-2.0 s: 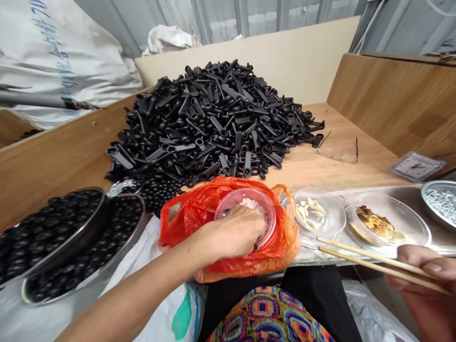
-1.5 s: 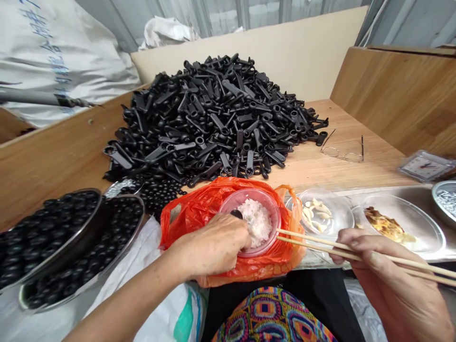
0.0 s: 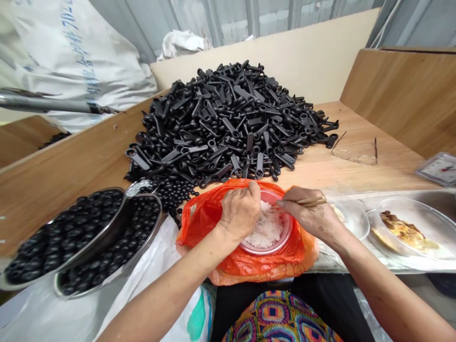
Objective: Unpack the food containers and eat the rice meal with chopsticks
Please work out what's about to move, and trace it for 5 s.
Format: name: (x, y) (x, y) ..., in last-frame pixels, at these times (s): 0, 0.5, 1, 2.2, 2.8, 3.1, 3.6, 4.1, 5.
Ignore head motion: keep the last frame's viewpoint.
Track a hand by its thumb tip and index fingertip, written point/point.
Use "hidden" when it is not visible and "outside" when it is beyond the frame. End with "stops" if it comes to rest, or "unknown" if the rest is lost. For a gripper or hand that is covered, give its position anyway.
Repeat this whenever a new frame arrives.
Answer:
pair of wooden chopsticks: (301, 203) (302, 209) (299, 205) (291, 222) (289, 262) (277, 253) (300, 244) (310, 225) hidden
metal spoon: (244, 204) (247, 204) hidden (241, 202) (231, 202) (232, 204) (237, 197) (242, 188) (237, 191)
left hand: (248, 193)/(250, 190) (243, 194)/(244, 185) (245, 189)/(244, 185) (234, 193)/(239, 188) (223, 195)/(227, 188) (227, 198)/(232, 191) (230, 187)/(235, 183) (239, 174)/(249, 173) (233, 179)/(243, 176)
right hand: (280, 201)/(283, 210) (285, 211)/(288, 220) (283, 203)/(296, 218) (276, 219)/(274, 225) (282, 258)/(273, 250) (284, 287)/(268, 264) (315, 278)/(297, 258) (314, 240)/(305, 223) unknown

